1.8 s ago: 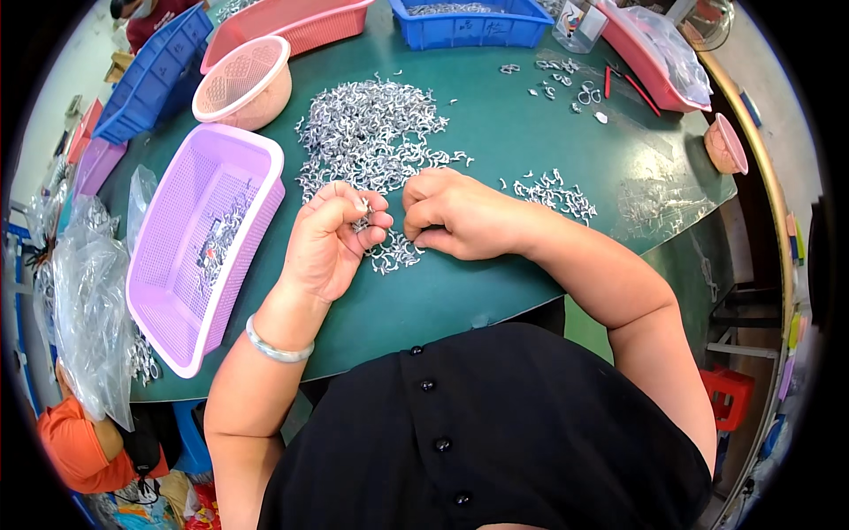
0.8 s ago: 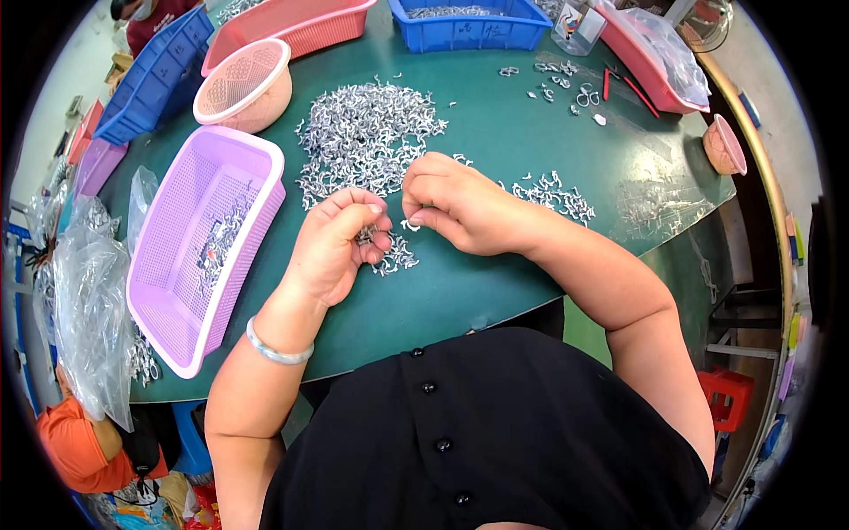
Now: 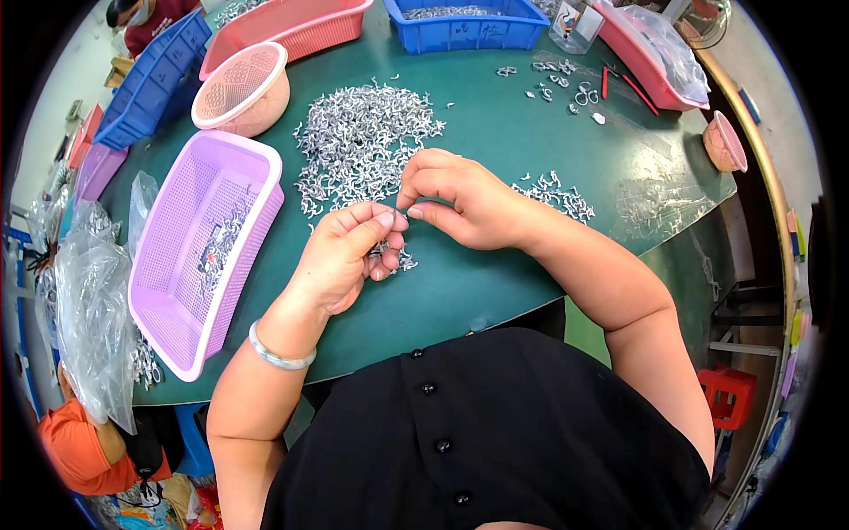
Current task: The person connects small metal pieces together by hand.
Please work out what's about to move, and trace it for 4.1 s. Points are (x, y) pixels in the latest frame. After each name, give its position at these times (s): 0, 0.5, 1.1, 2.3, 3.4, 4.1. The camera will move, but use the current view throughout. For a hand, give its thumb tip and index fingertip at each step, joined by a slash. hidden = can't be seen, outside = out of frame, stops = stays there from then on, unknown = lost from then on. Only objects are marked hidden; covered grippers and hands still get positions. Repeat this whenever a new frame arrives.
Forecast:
handful of small metal pieces: (378, 248) (368, 229) (372, 242) (353, 219) (369, 240) (361, 231)
small curved metal piece: (399, 212) (368, 200) hidden hidden hidden hidden
left hand: (389, 212)/(399, 224) (368, 207)/(384, 199) (386, 206)/(387, 213) (348, 196)/(353, 192) (378, 208)/(383, 218) (362, 199)/(365, 211)
right hand: (417, 214)/(412, 205) (413, 221)/(409, 213) (406, 205)/(408, 204) (409, 240)/(413, 237) (413, 211)/(413, 208) (417, 248)/(408, 243)

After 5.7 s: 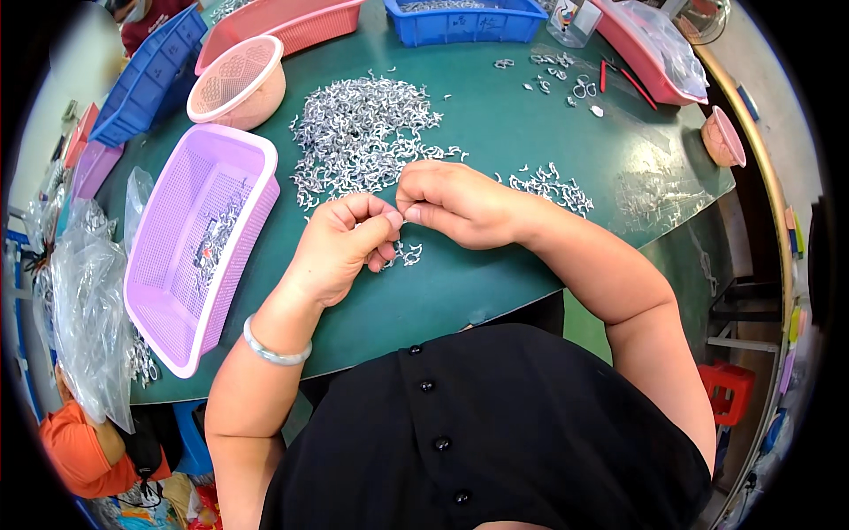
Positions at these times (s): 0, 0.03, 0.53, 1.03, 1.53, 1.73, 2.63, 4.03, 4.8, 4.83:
handful of small metal pieces: hidden hidden (368, 235) (370, 230) (369, 222) (368, 219) (338, 210) hidden hidden hidden
small curved metal piece: (403, 220) (403, 220) (385, 202) (380, 199) hidden hidden hidden hidden hidden hidden
small curved metal piece: hidden hidden hidden hidden (404, 198) (402, 193) (402, 178) (413, 167) (398, 192) (398, 192)
left hand: (393, 209)/(396, 218) (394, 210)/(397, 219) (378, 197)/(384, 210) (372, 196)/(380, 208) (365, 191)/(373, 198) (363, 190)/(370, 196) (330, 169)/(339, 172) (399, 165)/(407, 169) (388, 189)/(395, 201) (388, 189)/(394, 201)
right hand: (412, 216)/(410, 211) (413, 216)/(410, 212) (422, 234)/(417, 227) (418, 239)/(422, 234) (418, 200)/(415, 192) (413, 198)/(407, 182) (421, 185)/(406, 173) (432, 150)/(418, 120) (411, 193)/(395, 156) (411, 194)/(395, 156)

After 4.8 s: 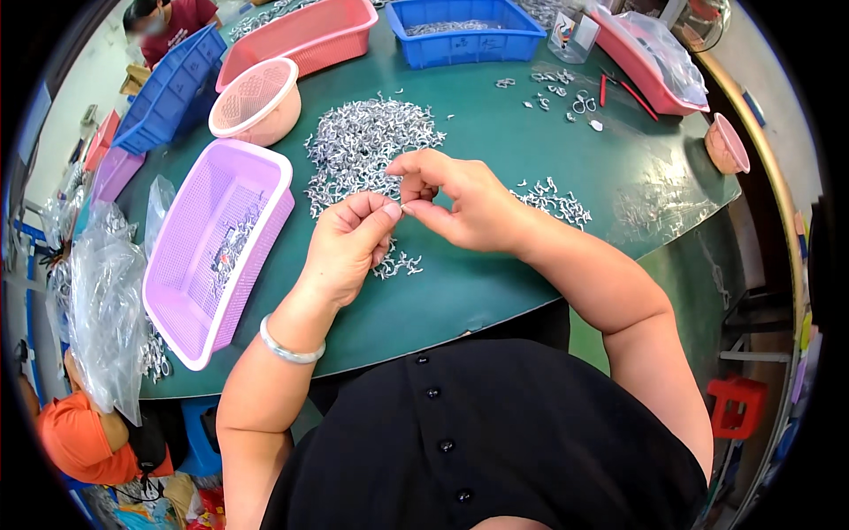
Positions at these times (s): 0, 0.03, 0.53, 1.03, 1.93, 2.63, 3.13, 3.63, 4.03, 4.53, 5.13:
handful of small metal pieces: hidden hidden (365, 241) (348, 215) hidden (368, 235) (352, 215) (353, 220) (370, 237) stops
small curved metal piece: hidden hidden hidden (392, 239) (398, 214) (383, 200) hidden hidden hidden hidden hidden
left hand: (392, 204)/(399, 215) (392, 204)/(398, 215) (377, 201)/(387, 211) (348, 189)/(354, 193) (393, 217)/(394, 215) (377, 202)/(384, 208) (346, 200)/(360, 188) (355, 195)/(364, 192) (376, 207)/(385, 208) (383, 207)/(388, 214) (375, 206)/(385, 205)
right hand: (413, 207)/(397, 173) (413, 208)/(397, 173) (418, 208)/(407, 190) (405, 239)/(398, 232) (406, 206)/(412, 209) (414, 201)/(407, 198) (410, 207)/(406, 202) (413, 204)/(409, 198) (410, 208)/(407, 203) (412, 195)/(407, 190) (417, 202)/(412, 196)

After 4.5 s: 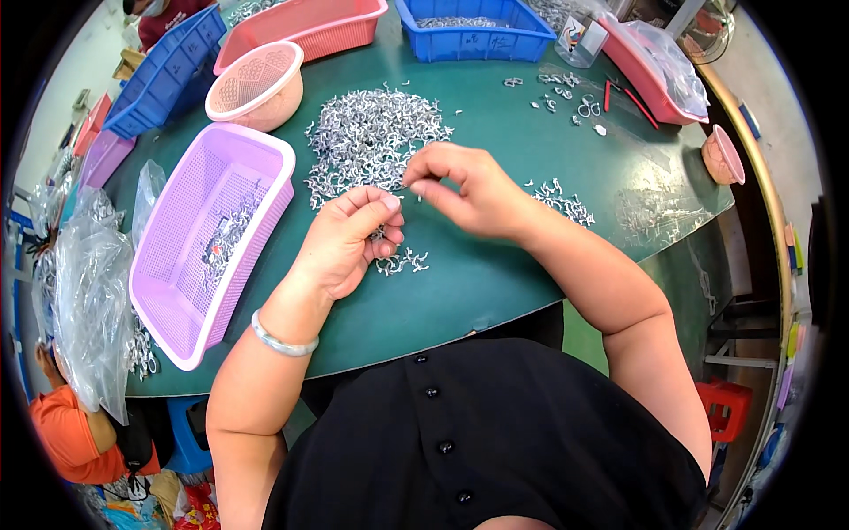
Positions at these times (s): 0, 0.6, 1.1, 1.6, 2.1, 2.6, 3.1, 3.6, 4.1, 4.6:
small curved metal piece: hidden (413, 197) (405, 201) (404, 192) (404, 195) (406, 201) (408, 203) (427, 219) (437, 229) (519, 175)
left hand: (390, 200)/(396, 207) (382, 198)/(392, 198) (398, 201)/(406, 211) (395, 199)/(402, 203) (398, 203)/(405, 205) (399, 201)/(407, 203) (400, 200)/(408, 199) (396, 198)/(403, 197) (376, 187)/(386, 186) (379, 193)/(389, 191)
right hand: (421, 189)/(417, 184) (425, 197)/(421, 190) (419, 203)/(412, 191) (421, 191)/(416, 187) (419, 195)/(415, 189) (420, 205)/(410, 192) (419, 212)/(408, 194) (461, 186)/(460, 179) (447, 236)/(442, 226) (534, 182)/(533, 177)

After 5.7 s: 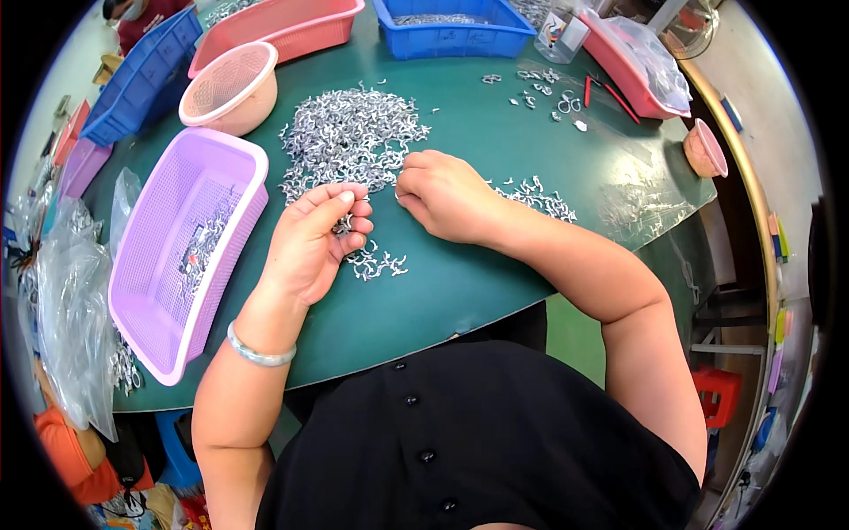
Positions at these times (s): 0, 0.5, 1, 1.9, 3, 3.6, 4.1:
handful of small metal pieces: (344, 224) (352, 234) (360, 243) hidden (367, 241) (346, 223) (348, 229)
small curved metal piece: (397, 195) (385, 207) (382, 206) (381, 205) (387, 207) hidden hidden
left hand: (345, 194)/(360, 190) (383, 219)/(385, 209) (373, 207)/(380, 202) (375, 208)/(375, 201) (373, 206)/(383, 214) (346, 199)/(354, 195) (353, 197)/(363, 199)
right hand: (405, 203)/(408, 197) (399, 210)/(398, 198) (396, 208)/(399, 196) (397, 210)/(389, 198) (395, 201)/(393, 204) (408, 251)/(405, 245) (409, 240)/(406, 231)

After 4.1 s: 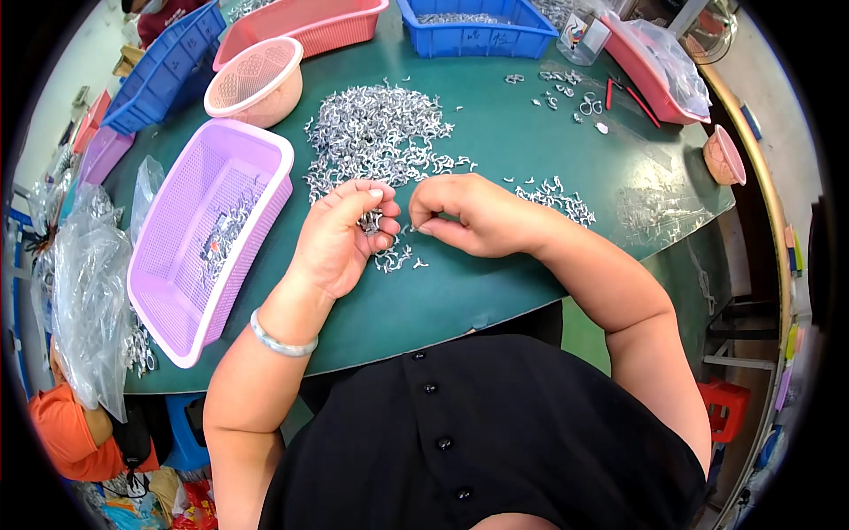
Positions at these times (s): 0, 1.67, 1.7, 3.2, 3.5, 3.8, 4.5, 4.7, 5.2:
handful of small metal pieces: (370, 221) (383, 233) (383, 233) (360, 218) (375, 233) (378, 238) (367, 217) (354, 208) (357, 213)
small curved metal piece: (413, 228) (400, 205) (400, 205) hidden hidden hidden hidden hidden hidden
small curved metal piece: hidden hidden hidden (399, 208) (401, 204) (402, 205) (379, 187) (363, 184) hidden
left hand: (376, 190)/(385, 193) (391, 198)/(398, 199) (391, 199)/(399, 200) (369, 182)/(381, 184) (387, 197)/(397, 209) (392, 200)/(400, 213) (376, 187)/(381, 197) (357, 181)/(359, 186) (357, 189)/(362, 182)
right hand: (430, 234)/(427, 226) (419, 213)/(417, 196) (419, 213)/(416, 195) (409, 211)/(409, 206) (415, 207)/(417, 201) (412, 208)/(415, 201) (420, 222)/(411, 216) (414, 246)/(407, 241) (421, 232)/(417, 224)

